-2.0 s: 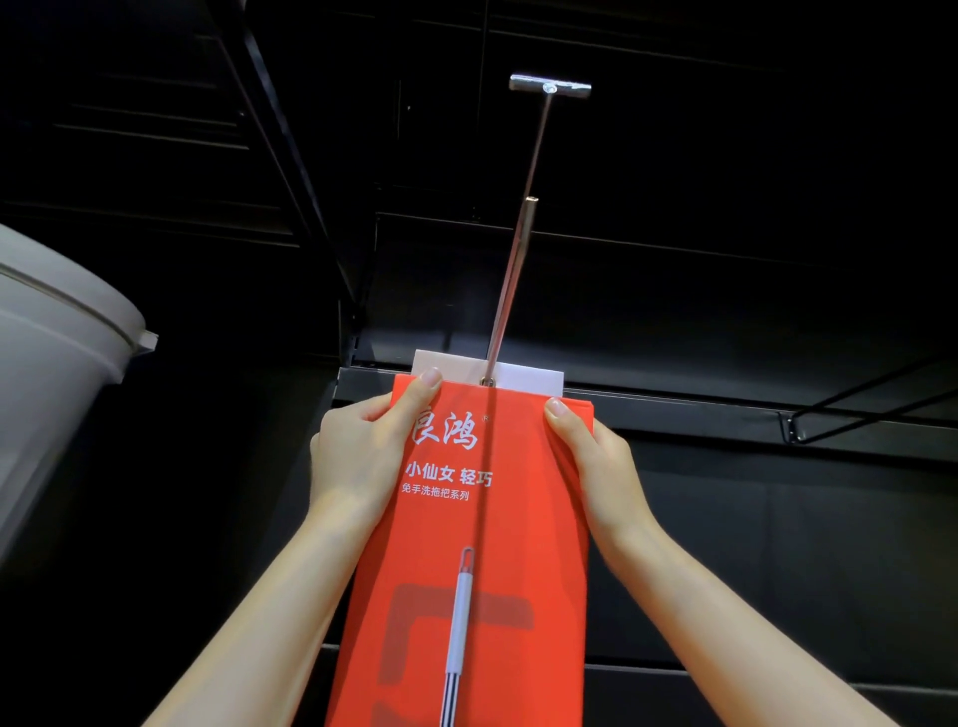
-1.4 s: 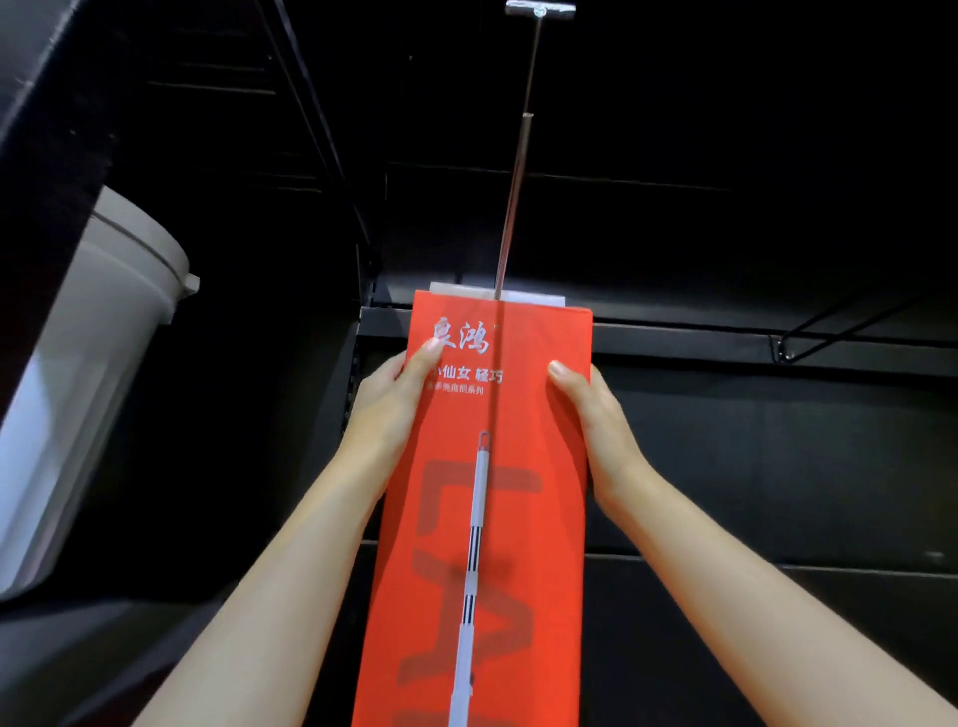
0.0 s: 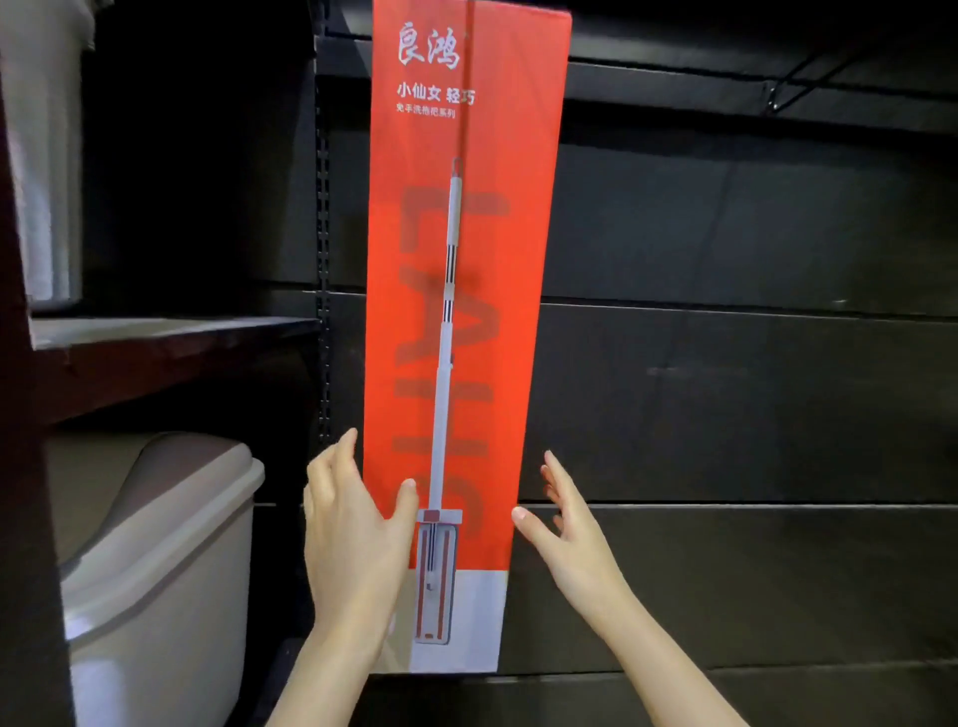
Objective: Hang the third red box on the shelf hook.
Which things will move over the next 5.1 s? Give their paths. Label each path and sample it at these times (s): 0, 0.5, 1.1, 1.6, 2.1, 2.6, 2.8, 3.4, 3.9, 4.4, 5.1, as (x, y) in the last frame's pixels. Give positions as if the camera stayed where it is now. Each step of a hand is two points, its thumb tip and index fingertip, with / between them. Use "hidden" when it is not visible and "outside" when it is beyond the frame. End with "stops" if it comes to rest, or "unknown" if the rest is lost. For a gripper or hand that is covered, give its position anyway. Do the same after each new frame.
left hand: (410, 474)/(350, 424) outside unknown
right hand: (509, 502)/(547, 444) outside unknown

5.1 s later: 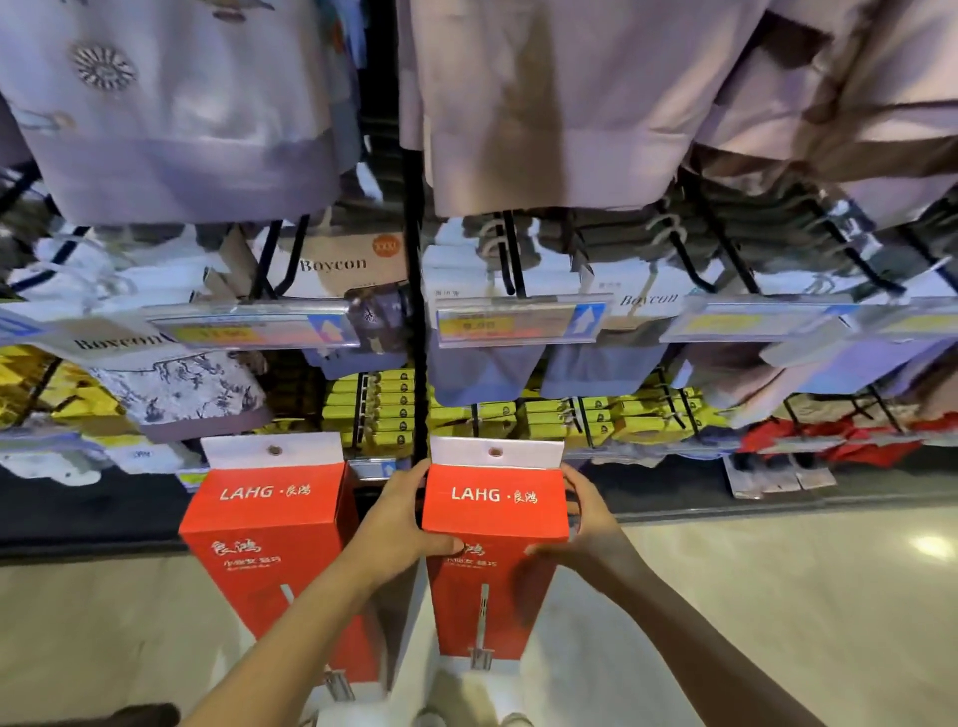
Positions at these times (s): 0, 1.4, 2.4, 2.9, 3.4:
red mop box: (491, 555) outside hidden hidden hidden

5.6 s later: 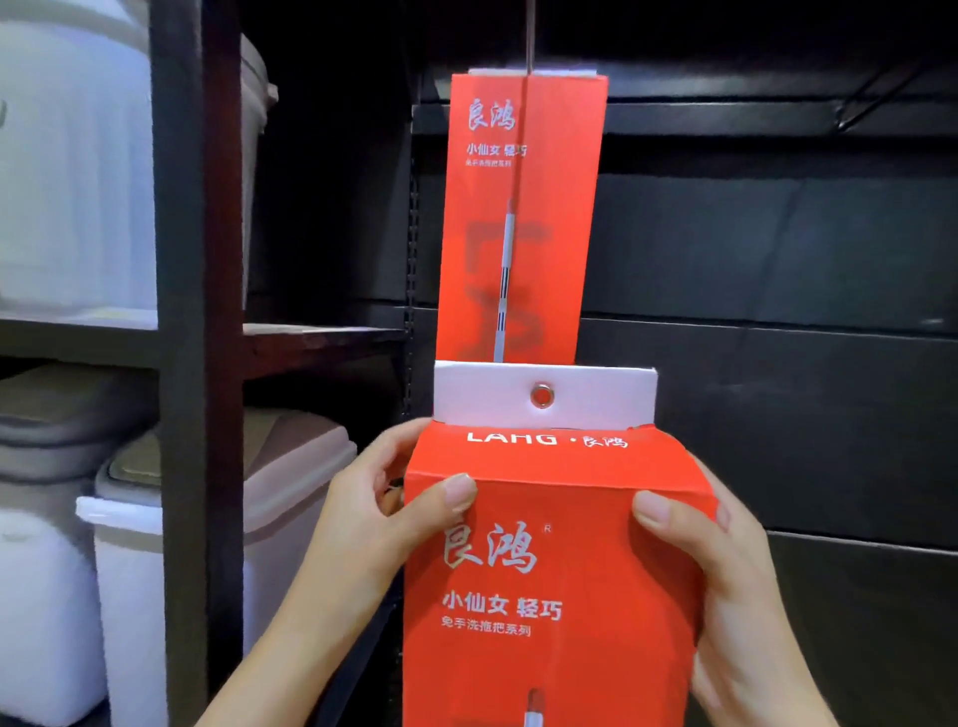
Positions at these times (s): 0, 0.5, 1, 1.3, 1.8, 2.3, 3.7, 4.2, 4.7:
red mop box: hidden hidden hidden (486, 103) outside outside outside outside (513, 81)

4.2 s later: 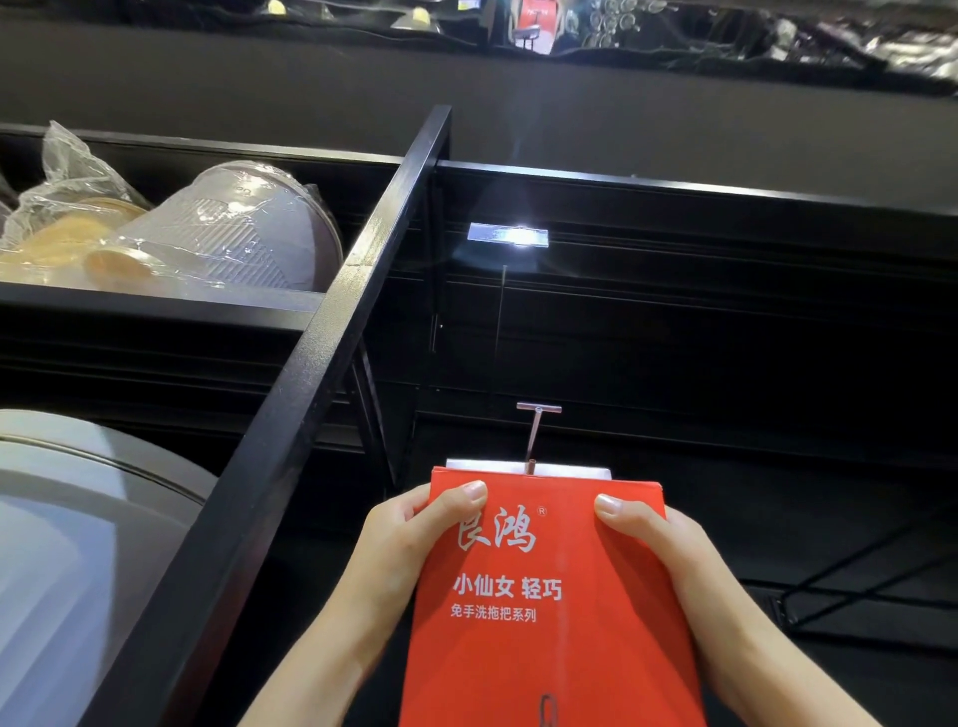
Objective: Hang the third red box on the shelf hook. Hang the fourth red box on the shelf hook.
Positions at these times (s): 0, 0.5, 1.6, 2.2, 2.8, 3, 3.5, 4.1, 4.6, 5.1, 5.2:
red mop box: (551, 600) (527, 660) (515, 691) outside outside outside outside hidden hidden hidden hidden
left hand: (490, 503)/(502, 513) (486, 537)/(489, 548) (478, 547)/(487, 563) (482, 694)/(474, 671) outside outside outside unknown

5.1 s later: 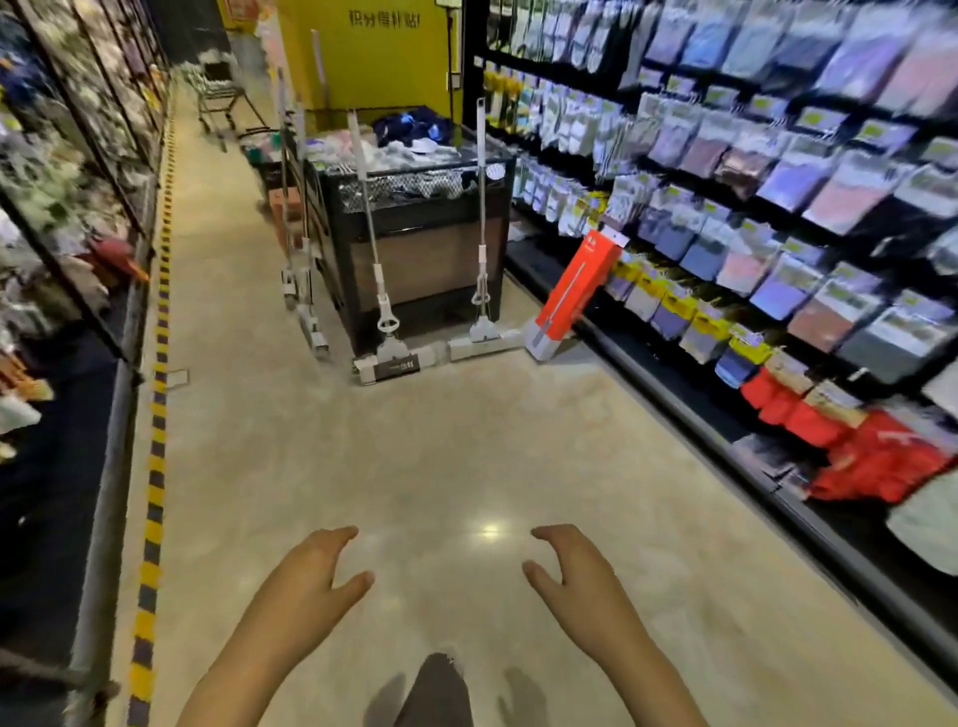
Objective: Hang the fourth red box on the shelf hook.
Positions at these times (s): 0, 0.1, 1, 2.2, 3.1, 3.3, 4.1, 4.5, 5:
red mop box: (575, 294) (575, 294) (575, 294) (575, 294) (580, 292) (579, 285) (573, 293) (596, 267) (631, 255)
left hand: (377, 566)/(359, 520) (390, 489)/(377, 456) (506, 233)/(498, 229) (567, 195)/(567, 198) (596, 232)/(598, 232) (592, 230)/(597, 224) (576, 230)/(588, 228) (591, 199)/(610, 196) (626, 159)/(657, 159)
right hand: (525, 555)/(529, 521) (521, 477)/(526, 453) (576, 248)/(579, 248) (601, 218)/(608, 224) (607, 243)/(615, 247) (593, 235)/(611, 236) (583, 245)/(602, 248) (599, 206)/(623, 213) (619, 188)/(652, 191)

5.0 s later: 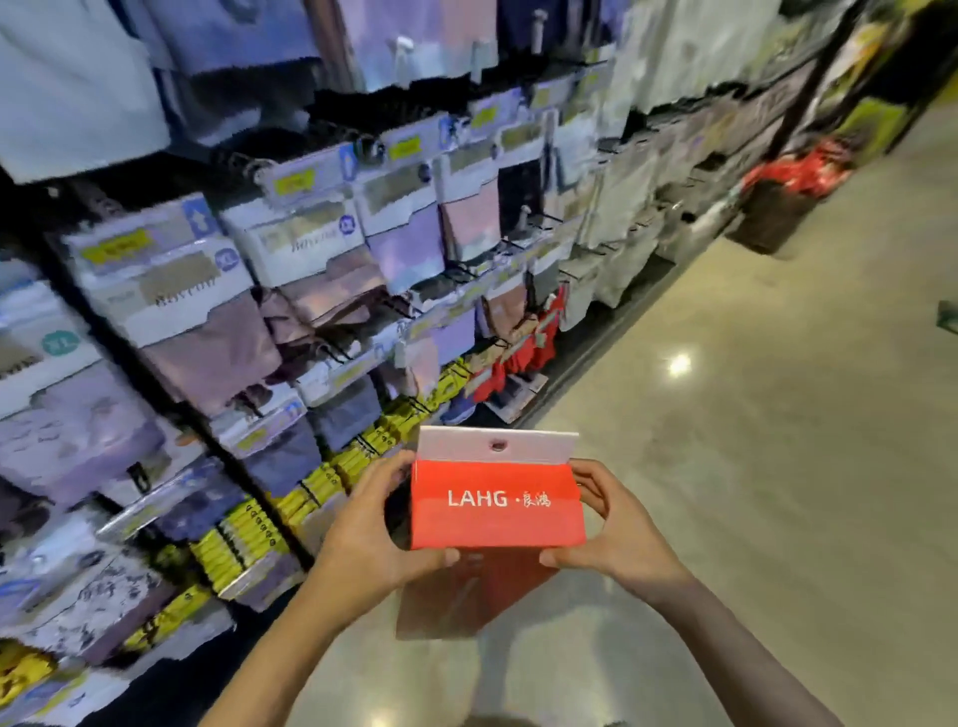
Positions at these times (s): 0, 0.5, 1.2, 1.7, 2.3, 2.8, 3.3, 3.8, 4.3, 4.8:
red mop box: (486, 532) (764, 509) outside outside outside outside outside outside hidden hidden
left hand: (462, 558)/(430, 453) (903, 491)/(886, 390) outside outside outside outside outside outside unknown
right hand: (540, 570)/(550, 473) outside outside outside outside outside outside unknown

